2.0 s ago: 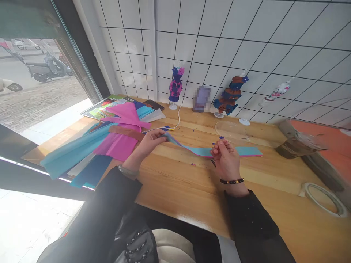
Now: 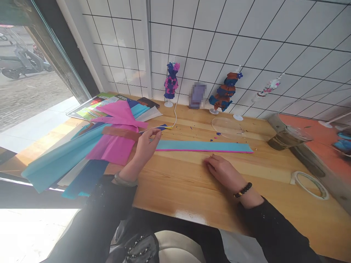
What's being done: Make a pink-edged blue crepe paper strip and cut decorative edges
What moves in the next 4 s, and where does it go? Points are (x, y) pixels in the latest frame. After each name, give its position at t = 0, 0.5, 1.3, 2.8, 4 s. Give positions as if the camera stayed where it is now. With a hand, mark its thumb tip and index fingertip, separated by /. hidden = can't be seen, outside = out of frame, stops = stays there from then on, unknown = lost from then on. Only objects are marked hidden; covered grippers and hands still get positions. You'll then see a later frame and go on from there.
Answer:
left hand: (161, 133)/(161, 132) (163, 135)/(164, 134) (165, 136)/(166, 135) (169, 143)/(170, 143) (175, 147)/(178, 146)
right hand: (209, 163)/(204, 165) (217, 139)/(216, 137) (221, 130)/(217, 129) (193, 128)/(192, 127) (178, 157)/(173, 146)

